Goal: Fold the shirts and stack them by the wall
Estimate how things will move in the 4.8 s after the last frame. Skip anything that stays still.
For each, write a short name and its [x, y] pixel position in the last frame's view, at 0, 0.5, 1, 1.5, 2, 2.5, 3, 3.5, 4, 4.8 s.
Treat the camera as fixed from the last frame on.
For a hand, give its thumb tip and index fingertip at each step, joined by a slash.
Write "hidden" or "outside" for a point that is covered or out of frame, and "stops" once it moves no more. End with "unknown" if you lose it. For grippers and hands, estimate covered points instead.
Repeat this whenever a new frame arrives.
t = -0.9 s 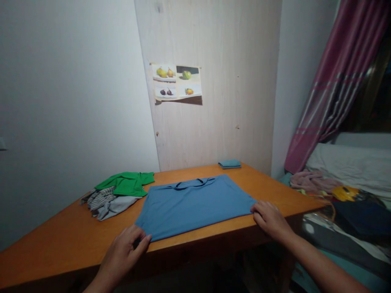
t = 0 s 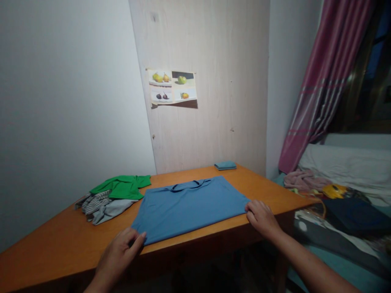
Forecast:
left hand: [146, 235]/[137, 249] [146, 235]/[137, 248] [147, 234]/[136, 248] [146, 234]/[136, 248] [146, 235]/[136, 248] [145, 237]/[134, 251] [147, 230]/[136, 244] [165, 197]/[165, 199] [183, 191]/[178, 187] [192, 190]/[189, 185]
right hand: [251, 212]/[248, 213] [251, 213]/[247, 212] [251, 212]/[247, 212] [251, 212]/[247, 212] [251, 212]/[248, 212] [251, 213]/[248, 213] [251, 210]/[247, 212] [229, 196]/[226, 192] [224, 202]/[224, 196] [224, 202]/[224, 197]

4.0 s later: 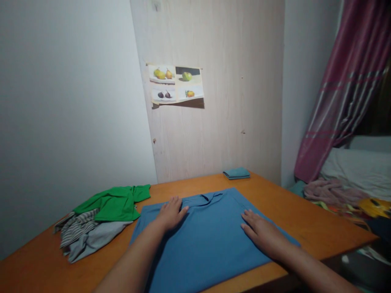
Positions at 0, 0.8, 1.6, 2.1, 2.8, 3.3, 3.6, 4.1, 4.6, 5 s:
blue T-shirt: [205, 238] [205, 237] [206, 234] [205, 236] [202, 239] [200, 237] [199, 237] [199, 235] [199, 235] [200, 248]
left hand: [188, 209]/[182, 202] [201, 208]/[195, 199] [220, 208]/[210, 198] [219, 210]/[210, 199] [169, 198]/[164, 195] [177, 206]/[172, 196] [177, 210]/[172, 202] [178, 210]/[171, 208] [178, 210]/[174, 207] [175, 212]/[170, 211]
right hand: [242, 227]/[241, 216] [243, 227]/[241, 217] [242, 226]/[241, 216] [242, 226]/[241, 215] [238, 206]/[235, 203] [211, 196]/[212, 190] [210, 202]/[209, 194] [212, 202]/[212, 200] [211, 199]/[211, 198] [216, 200]/[218, 200]

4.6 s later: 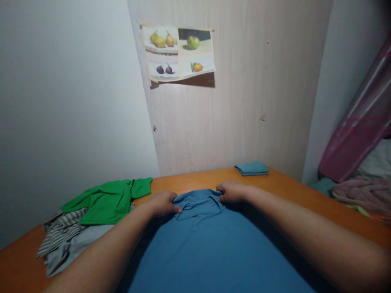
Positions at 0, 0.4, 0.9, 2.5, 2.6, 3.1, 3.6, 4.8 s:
blue T-shirt: [205, 244] [206, 269] [213, 286] [216, 266] [222, 290] [210, 290] [215, 289] [218, 292]
left hand: [180, 212]/[176, 208] [175, 219]/[170, 216] [165, 287]/outside unknown
right hand: [221, 201]/[221, 198] [228, 206]/[231, 205] [261, 271]/[260, 270] [355, 264]/[345, 258] [354, 261]/[342, 254] [328, 279]/[319, 272] outside outside

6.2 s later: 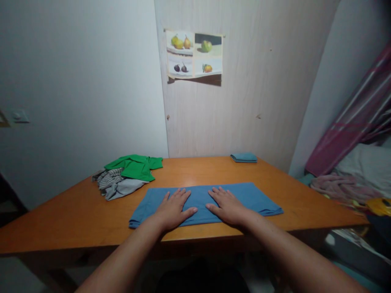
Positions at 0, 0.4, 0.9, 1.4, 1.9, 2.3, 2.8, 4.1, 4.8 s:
blue T-shirt: [203, 203] [206, 205] [205, 204] [202, 206] [201, 205] [203, 204] [204, 204] [207, 205] [211, 206]
left hand: [196, 210]/[191, 193] [202, 207]/[196, 193] [187, 190]/[184, 184] [204, 202]/[199, 192] [204, 202]/[198, 191] [208, 209]/[198, 191] [209, 211]/[198, 191] [184, 212]/[180, 197] [149, 208]/[138, 211]
right hand: [206, 206]/[209, 193] [202, 197]/[204, 188] [205, 187]/[206, 184] [203, 196]/[207, 188] [222, 186]/[231, 181] [231, 190]/[238, 184] [200, 194]/[205, 187] [184, 206]/[186, 195] unknown

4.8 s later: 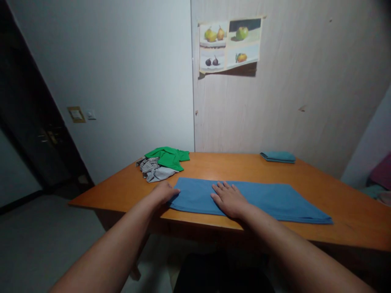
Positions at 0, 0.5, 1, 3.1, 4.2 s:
blue T-shirt: [238, 200] [238, 199] [247, 197] [254, 199] [253, 200]

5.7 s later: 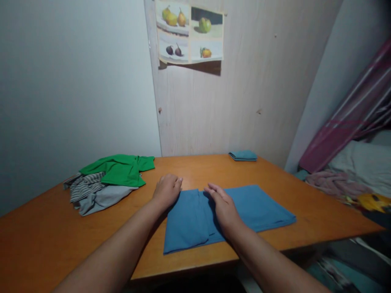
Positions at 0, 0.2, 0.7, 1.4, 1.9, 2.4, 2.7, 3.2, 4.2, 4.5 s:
blue T-shirt: [227, 214] [227, 214] [226, 212] [220, 212] [218, 210] [221, 211] [219, 211] [210, 215] [207, 216] [204, 217]
left hand: [182, 179]/[180, 187] [196, 189]/[196, 193] [210, 212]/[203, 199] unknown
right hand: [209, 190]/[205, 184] [213, 187]/[209, 182] [222, 185]/[218, 181] [237, 181]/[234, 181] [261, 195]/[271, 195] unknown

